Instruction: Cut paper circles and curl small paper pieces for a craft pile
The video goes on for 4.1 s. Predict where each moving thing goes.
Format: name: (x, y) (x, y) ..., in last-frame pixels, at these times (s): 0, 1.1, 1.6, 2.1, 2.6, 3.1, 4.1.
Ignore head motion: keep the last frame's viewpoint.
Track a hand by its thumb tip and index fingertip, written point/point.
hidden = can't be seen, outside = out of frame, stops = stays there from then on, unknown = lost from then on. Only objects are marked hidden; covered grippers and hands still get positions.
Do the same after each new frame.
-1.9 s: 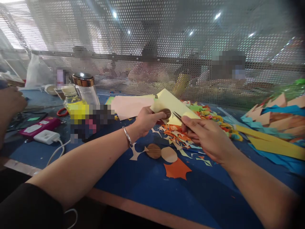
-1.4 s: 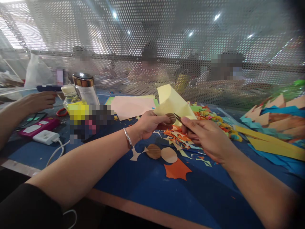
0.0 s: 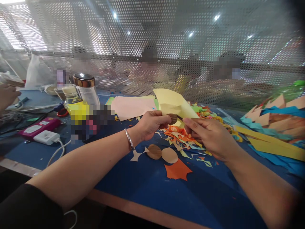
pale yellow paper sheet: (173, 104) (168, 107) (165, 107) (166, 106) (167, 105) (163, 103) (173, 112)
small dark scissors: (182, 120) (183, 123) (184, 122) (187, 120) (190, 117) (187, 119) hidden
left hand: (174, 121)/(175, 119) (173, 121)/(176, 122) (169, 120)/(173, 121) (178, 126)/(179, 124) (185, 125)/(179, 122) (173, 114)/(171, 116) (186, 123)/(181, 121)
right hand: (183, 120)/(187, 134) (182, 121)/(192, 137) (182, 122)/(188, 135) (177, 126)/(180, 128) (179, 124)/(182, 127) (183, 120)/(184, 132) (183, 121)/(184, 132)

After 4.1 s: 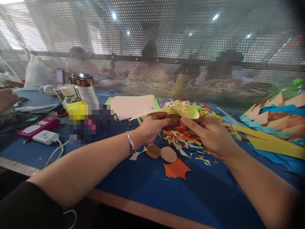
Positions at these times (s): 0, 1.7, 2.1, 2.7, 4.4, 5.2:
pale yellow paper sheet: (172, 111) (171, 113) (171, 109) (129, 116) stops
left hand: (185, 121)/(179, 120) (176, 122)/(175, 124) (177, 123)/(174, 127) (178, 125)/(174, 127) (177, 128)/(170, 129) (185, 118)/(174, 116)

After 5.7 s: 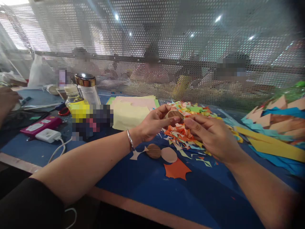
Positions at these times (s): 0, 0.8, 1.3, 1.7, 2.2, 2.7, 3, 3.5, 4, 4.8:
small dark scissors: (185, 118) (186, 117) (186, 115) (187, 117) (194, 116) (187, 115) (184, 117) stops
brown round template disc: (174, 116) (175, 116) (174, 116) (177, 124) (181, 120) (173, 117) (175, 118) (176, 117) (174, 117) (173, 118)
left hand: (187, 119)/(175, 115) (184, 118)/(176, 117) (184, 120)/(179, 119) (182, 132)/(181, 131) (185, 122)/(182, 125) (176, 114)/(175, 117) (179, 117)/(176, 119) (179, 117)/(176, 120) (179, 117)/(177, 119) (178, 120)/(178, 122)
right hand: (184, 121)/(184, 129) (185, 120)/(187, 131) (186, 119)/(188, 128) (183, 120)/(182, 126) (182, 120)/(185, 123) (186, 118)/(183, 124) (182, 120)/(184, 130) (183, 120)/(187, 132) (183, 120)/(188, 134) (182, 121)/(192, 136)

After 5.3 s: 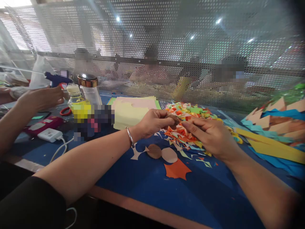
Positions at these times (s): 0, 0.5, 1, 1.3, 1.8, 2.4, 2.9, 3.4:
brown round template disc: (173, 120) (172, 121) (159, 136) (157, 138) stops
left hand: (174, 123)/(177, 124) (174, 126)/(174, 127) (162, 134)/(159, 138) (170, 120)/(164, 127) (184, 132)/(189, 129) (181, 130)/(187, 133) (195, 140)/(200, 142) (186, 133)/(202, 137)
right hand: (182, 123)/(191, 136) (180, 123)/(193, 137) (180, 123)/(190, 134) (176, 127)/(188, 134) (178, 133)/(177, 133) (174, 134)/(176, 136) (179, 135)/(175, 128) (176, 133)/(174, 121)

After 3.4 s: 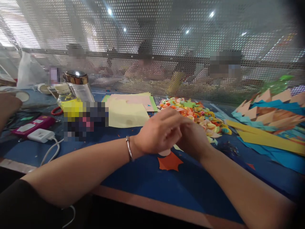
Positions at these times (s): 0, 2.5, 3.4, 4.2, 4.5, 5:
small dark scissors: hidden (172, 128) (172, 128) (177, 134) (180, 135) (174, 137)
peach paper circle: (164, 152) (164, 152) (164, 152) (164, 149) (169, 135) (162, 118)
left hand: (176, 126)/(191, 130) (173, 110)/(161, 122) (153, 133)/(152, 128) (163, 148)/(163, 143) (172, 134)/(170, 133) (164, 120)/(162, 116)
right hand: (169, 127)/(167, 116) (164, 128)/(170, 122) (166, 130)/(180, 135) (169, 136)/(180, 139) (172, 137)/(180, 141) (166, 141)/(175, 144)

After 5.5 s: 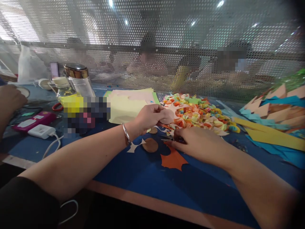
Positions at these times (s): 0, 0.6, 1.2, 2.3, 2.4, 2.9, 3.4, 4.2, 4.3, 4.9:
small dark scissors: (178, 137) (177, 139) (181, 150) stops
peach paper circle: (166, 116) (169, 116) (170, 117) (172, 116) (172, 116) (175, 115) (175, 115) (175, 115) (174, 114) (180, 115)
left hand: (168, 114)/(167, 116) (171, 118)/(168, 114) (174, 121)/(175, 118) (176, 121)/(173, 125) (177, 122)/(173, 125) (178, 121)/(176, 120) (181, 119)/(175, 120) (178, 113)/(175, 117) (177, 112)/(173, 116) (181, 112)/(177, 115)
right hand: (168, 141)/(179, 145) (169, 142)/(181, 147) (177, 124)/(177, 123) (178, 120)/(179, 122) (178, 119)/(178, 122) (176, 118)/(179, 120) (175, 119)/(179, 119) (174, 116)/(177, 116) (174, 116)/(178, 117) (182, 119)/(184, 122)

